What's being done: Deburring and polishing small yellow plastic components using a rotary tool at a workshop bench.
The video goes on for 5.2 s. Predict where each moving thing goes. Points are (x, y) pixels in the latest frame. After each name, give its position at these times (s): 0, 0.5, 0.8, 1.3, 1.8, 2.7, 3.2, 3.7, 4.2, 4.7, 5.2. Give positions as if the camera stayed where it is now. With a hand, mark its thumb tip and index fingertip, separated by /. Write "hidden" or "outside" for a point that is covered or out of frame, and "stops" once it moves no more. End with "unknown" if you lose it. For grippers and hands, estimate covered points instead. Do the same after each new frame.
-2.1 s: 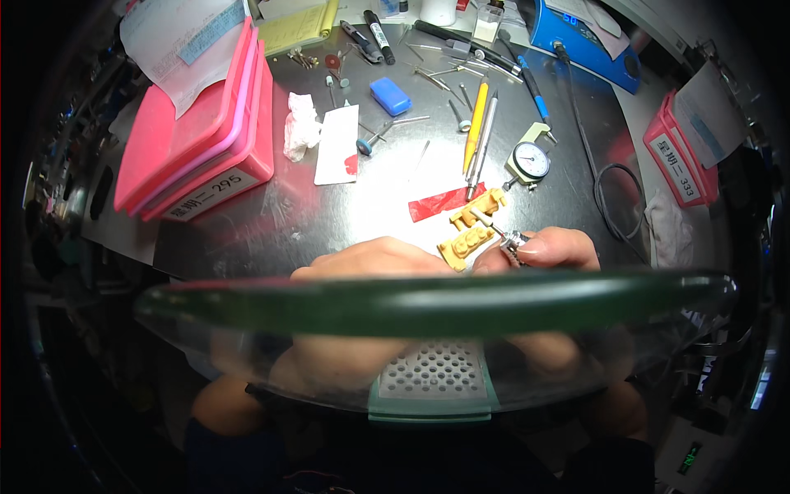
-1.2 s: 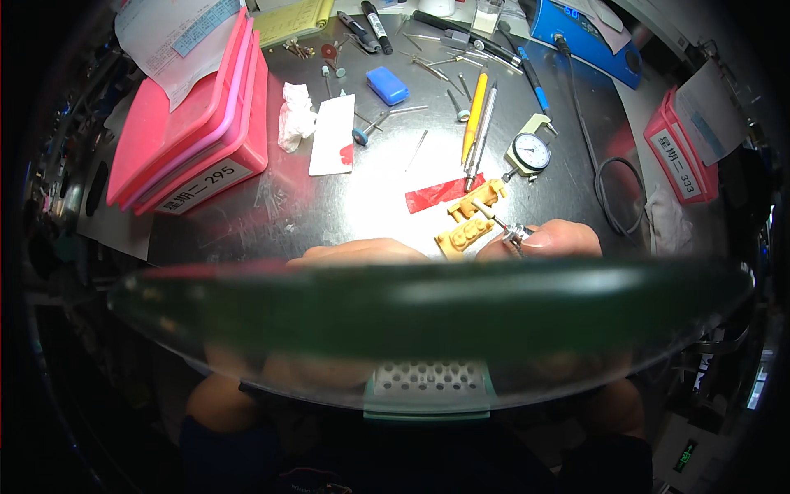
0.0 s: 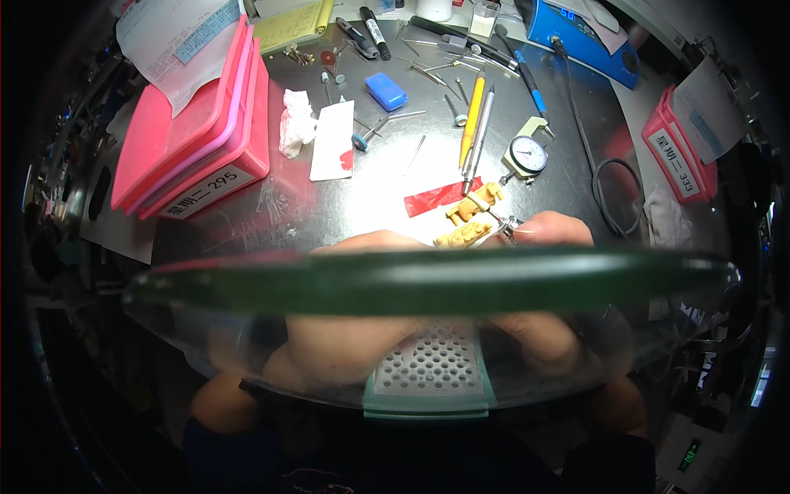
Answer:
gray rotary handpiece: (511, 227) (512, 228) (509, 228) (512, 224) (582, 308) (576, 297) (582, 305) stops
small yellow tooth die: hidden hidden hidden hidden (464, 290) (484, 277) (470, 280) (461, 286) stops
left hand: (442, 331)/(446, 261) (428, 328)/(445, 269) (426, 326)/(439, 261) (441, 322)/(448, 263) (451, 305)/(453, 274) (458, 311)/(472, 272) (448, 303)/(459, 268) (449, 304)/(457, 263) (436, 295)/(446, 278) (438, 295)/(452, 265) (441, 299)/(453, 259)
right hand: (489, 316)/(520, 234) (488, 318)/(525, 240) (489, 324)/(523, 250) (486, 311)/(516, 248) (485, 304)/(509, 250) (499, 301)/(522, 234) (487, 297)/(505, 235) (486, 305)/(500, 240) (481, 304)/(499, 234) (488, 305)/(514, 233) (477, 309)/(498, 238)

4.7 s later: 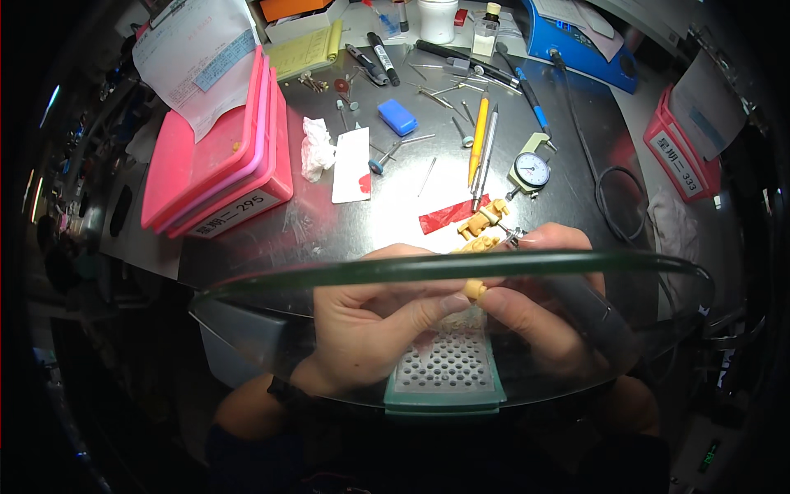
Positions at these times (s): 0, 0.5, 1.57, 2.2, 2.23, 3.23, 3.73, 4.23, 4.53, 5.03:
gray rotary handpiece: (583, 305) (580, 305) (579, 303) (575, 304) (575, 304) (579, 310) (644, 217) (663, 49) (623, 58) (590, 35)
small yellow tooth die: (475, 290) (472, 292) (474, 294) (470, 299) (469, 300) (461, 292) (408, 267) (360, 243) stops
small ivory dental crown: hidden hidden (461, 291) (455, 293) (454, 294) hidden hidden (409, 221) stops
cylindrical grinding stone bit: (494, 220) (489, 221) (486, 223) (477, 232) (477, 232) hidden hidden (606, 96) (553, 95) hidden
left hand: (451, 303)/(462, 275) (454, 307)/(463, 270) (454, 310)/(452, 278) (448, 321)/(444, 293) (450, 321)/(444, 293) (448, 311)/(448, 287) (377, 226)/(378, 206) (281, 209)/(275, 194) (316, 213)/(317, 162) (544, 101)/(505, 110)
right hand: (495, 310)/(516, 244) (486, 314)/(502, 250) (488, 318)/(497, 258) (485, 323)/(489, 266) (487, 323)/(491, 267) (483, 313)/(484, 258) (592, 181)/(535, 182) (677, 13)/(651, 5) outside/(646, 28) outside/(579, 13)

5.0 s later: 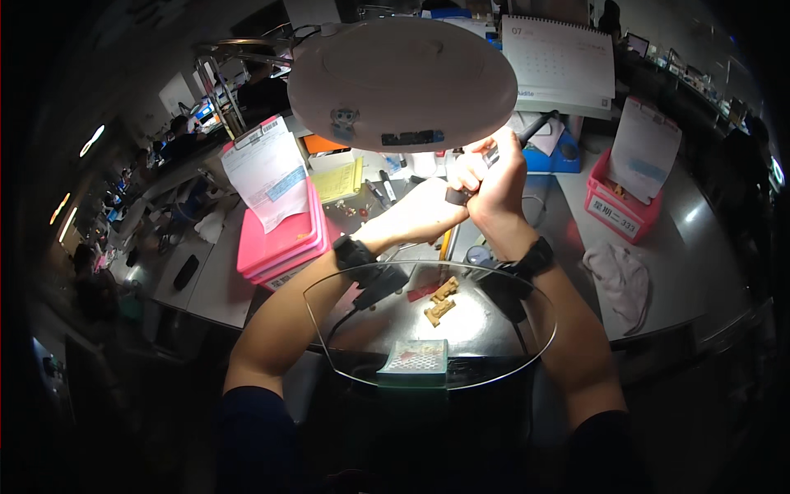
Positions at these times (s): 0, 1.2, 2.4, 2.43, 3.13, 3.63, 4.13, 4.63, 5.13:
gray rotary handpiece: (494, 161) (573, 141) (546, 145) (542, 143) (541, 150) (533, 153) (488, 166) (481, 201) (515, 277)
left hand: (475, 212)/(455, 223) (400, 231)/(393, 226) (444, 187)/(446, 180) (449, 186)/(454, 178) (473, 182)/(486, 174) (467, 188)/(473, 178) (462, 203)/(448, 170) (455, 224)/(459, 211) (371, 312)/(368, 296)
right hand: (494, 125)/(479, 152) (628, 91)/(618, 109) (597, 98)/(591, 124) (595, 99)/(589, 123) (592, 105)/(587, 132) (584, 100)/(578, 126) (521, 115)/(500, 122) (455, 194)/(426, 195) (479, 260)/(458, 252)

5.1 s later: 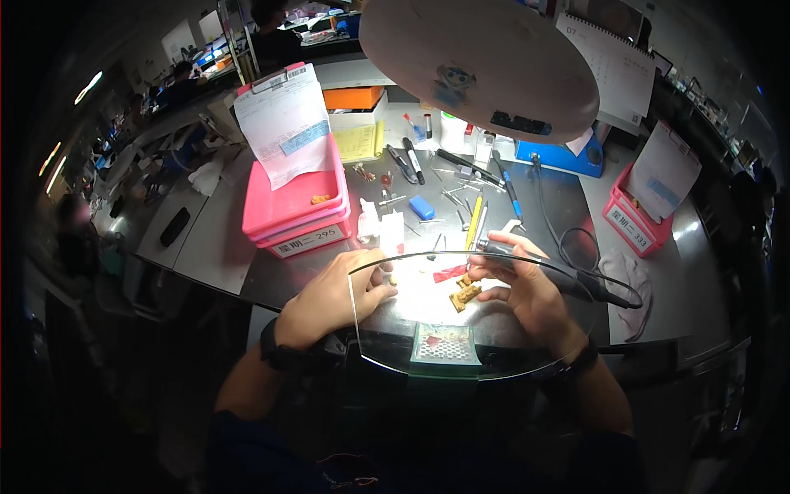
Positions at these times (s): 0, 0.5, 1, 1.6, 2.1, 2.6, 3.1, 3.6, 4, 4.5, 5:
gray rotary handpiece: (549, 272) (544, 295) (544, 323) (540, 323) (539, 322) (537, 322) (534, 321) (535, 325) stops
small yellow tooth die: (393, 279) (460, 284) (462, 296) (464, 298) (465, 298) (464, 302) stops
thin metal bur: hidden hidden (485, 293) (476, 310) stops
left hand: (390, 287)/(387, 270) (456, 301)/(450, 287) (454, 313)/(458, 290) (456, 318)/(462, 297) (453, 316)/(464, 299) (454, 320)/(464, 302) (456, 318)/(464, 299) (459, 318)/(460, 303) stops
right hand: (519, 249)/(492, 237) (496, 277)/(486, 260) (505, 316)/(493, 292) (499, 326)/(486, 304) (496, 326)/(486, 304) (496, 326)/(481, 306) (495, 324)/(481, 308) (494, 324)/(479, 309) (491, 328)/(475, 307) (494, 326)/(482, 310) (498, 328)/(485, 312)

